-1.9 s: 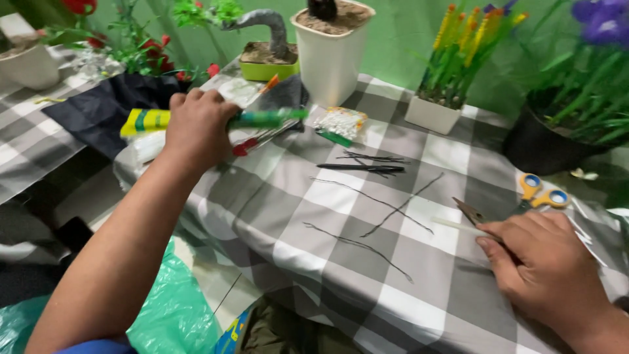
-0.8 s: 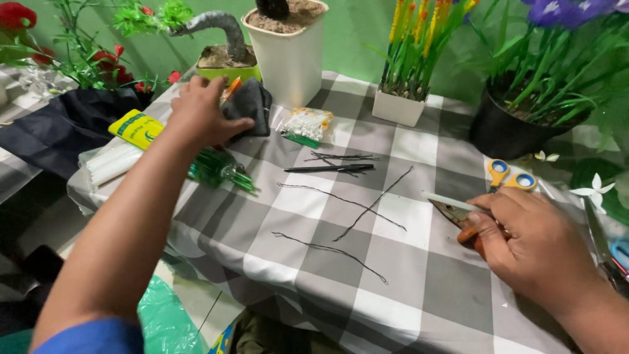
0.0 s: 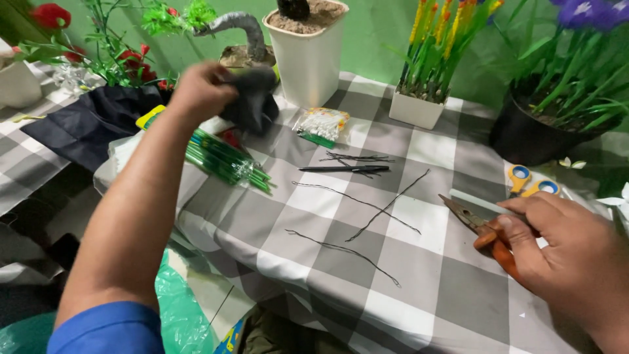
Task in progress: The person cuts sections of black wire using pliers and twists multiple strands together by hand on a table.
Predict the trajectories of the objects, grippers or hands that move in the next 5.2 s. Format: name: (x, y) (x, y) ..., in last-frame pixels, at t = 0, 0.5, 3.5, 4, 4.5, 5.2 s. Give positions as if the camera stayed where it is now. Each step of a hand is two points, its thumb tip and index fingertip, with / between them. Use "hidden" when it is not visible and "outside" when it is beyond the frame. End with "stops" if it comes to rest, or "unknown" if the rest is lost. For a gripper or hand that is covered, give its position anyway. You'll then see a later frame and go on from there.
black cloth: (252, 98) (291, 133) stops
translucent glue stick: (484, 204) (476, 208) (403, 271) (442, 249) (434, 247) (441, 203)
red lighter: hidden hidden (579, 235) (544, 222) (568, 240) (566, 256)
left hand: (231, 93)/(233, 80) (250, 99)/(259, 101) (270, 193)/(271, 185) (406, 232)/(401, 235) (399, 223)/(391, 226) (394, 197)/(395, 194)
right hand: (507, 219)/(499, 210) (500, 222)/(499, 214) (424, 281)/(432, 280) (545, 231)/(543, 236) (586, 264)/(592, 256) outside/(612, 233)

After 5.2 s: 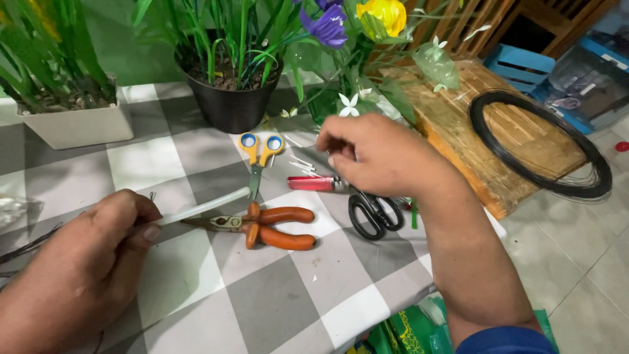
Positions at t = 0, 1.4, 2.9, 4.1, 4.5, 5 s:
translucent glue stick: (201, 207) (193, 244) (161, 198) stops
twisted black wire: (148, 234) (148, 234) (148, 234) (148, 234) (129, 254) (117, 259)
twisted black wire: (79, 291) (79, 291) outside (88, 272) (115, 256) (99, 246)
twisted black wire: outside outside outside (71, 299) (98, 280) (92, 279)
left hand: (150, 232)/(151, 226) outside outside outside outside (30, 185)/(22, 184)
right hand: (335, 160)/(321, 155) (250, 221)/(248, 218) (196, 337)/(200, 323) (149, 232)/(142, 228) (185, 222)/(164, 210) (165, 217)/(160, 223)

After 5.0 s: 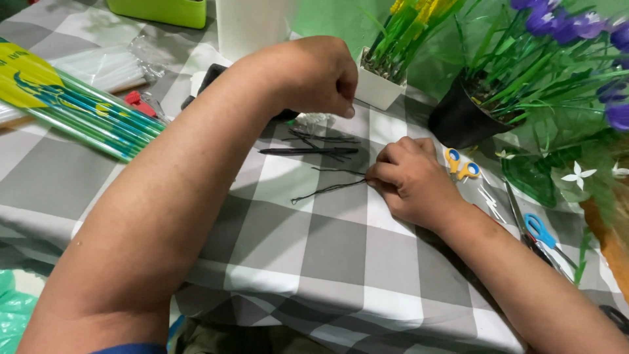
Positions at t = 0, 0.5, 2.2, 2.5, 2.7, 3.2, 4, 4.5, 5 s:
twisted black wire: (334, 186) (351, 175) (354, 226) stops
twisted black wire: (339, 171) (343, 174) (358, 175) stops
twisted black wire: (329, 189) (326, 170) (337, 172) stops
left hand: (344, 113)/(339, 110) (327, 88)/(323, 86) unknown
right hand: (375, 179)/(370, 181) (398, 182)/(398, 185) (443, 214)/(463, 186) (429, 224)/(423, 195) (421, 230)/(441, 197) (429, 229)/(417, 199) (429, 276)/(482, 183) (423, 235)/(427, 215) (433, 237)/(431, 219)

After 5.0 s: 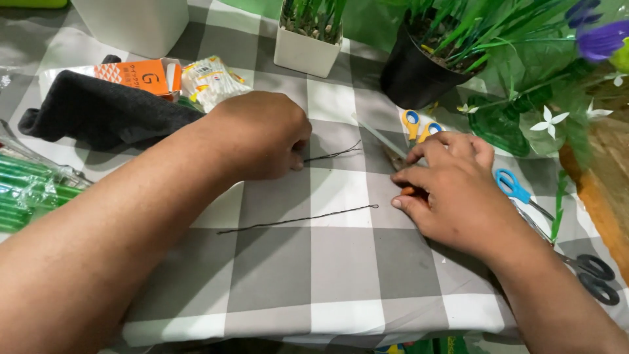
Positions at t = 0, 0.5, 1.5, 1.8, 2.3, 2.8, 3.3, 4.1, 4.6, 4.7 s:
twisted black wire: (332, 154) (332, 154) (318, 211) (300, 209) (300, 209) (300, 209) (300, 209) (359, 183) hidden hidden
twisted black wire: (326, 157) (326, 157) (326, 157) (326, 157) (324, 161) (369, 118) hidden hidden (326, 96) (327, 95)
left hand: (295, 163)/(285, 157) (289, 149)/(288, 151) (248, 103)/(255, 108) (243, 100)/(247, 105) (251, 91)/(255, 97) (318, 101)/(343, 81) outside/(300, 48) (303, 77)/(303, 88) (306, 103)/(304, 107) (304, 103)/(304, 109)
right hand: (397, 205)/(394, 185) (374, 148)/(362, 136) (399, 180)/(396, 177) (380, 168)/(371, 168) (360, 166)/(359, 166) (387, 143)/(385, 146) (260, 189)/(254, 182) (339, 160)/(344, 167) (293, 211)/(275, 204) (291, 219)/(272, 220)

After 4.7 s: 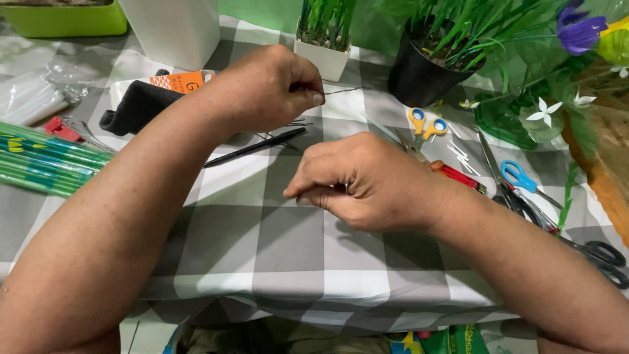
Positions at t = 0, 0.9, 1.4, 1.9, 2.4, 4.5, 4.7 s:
twisted black wire: hidden hidden (353, 208) (335, 157) (313, 96) stops
twisted black wire: (336, 91) (333, 78) (347, 148) (336, 132) (327, 119) hidden hidden
coil of black wire: hidden hidden hidden hidden outside hidden (359, 144)
left hand: (316, 100)/(316, 106) (318, 91)/(316, 105) (342, 153)/(339, 157) (327, 184)/(319, 175) (276, 152)/(276, 145) (251, 141)/(259, 166) (270, 136)/(312, 162)
right hand: (304, 196)/(287, 196) (544, 44)/(548, 59) (393, 144)/(398, 129) (391, 155)/(391, 136) (393, 204)/(398, 195) unknown

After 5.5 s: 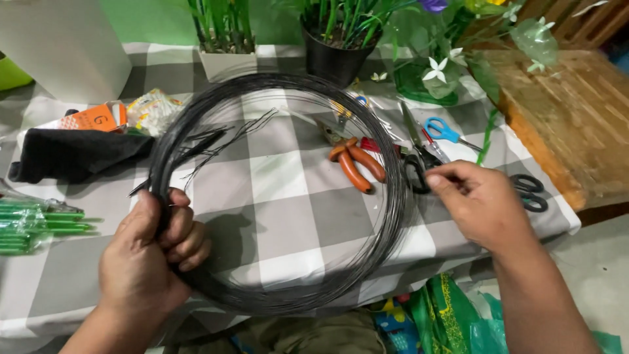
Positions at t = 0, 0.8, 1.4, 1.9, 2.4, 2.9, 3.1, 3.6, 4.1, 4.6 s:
coil of black wire: (278, 194) (283, 191) (284, 191) (304, 189) hidden (284, 271) (281, 270) (279, 306) (263, 300) (94, 210)
single black wire strand: hidden hidden hidden hidden hidden (243, 66) (242, 79) (162, 59) hidden hidden
left hand: (145, 190)/(183, 204) (129, 196)/(169, 208) (127, 201)/(167, 215) (125, 212)/(166, 223) (134, 217)/(176, 227) (159, 227)/(198, 240) (160, 223)/(197, 237) (205, 227)/(231, 246) (182, 221)/(203, 237) outside
right hand: (433, 179)/(429, 176) (397, 216)/(408, 222) (406, 220)/(400, 216) (386, 187)/(388, 192) (365, 156)/(380, 158) (407, 85)/(378, 88) (386, 106)/(382, 120) outside outside unknown

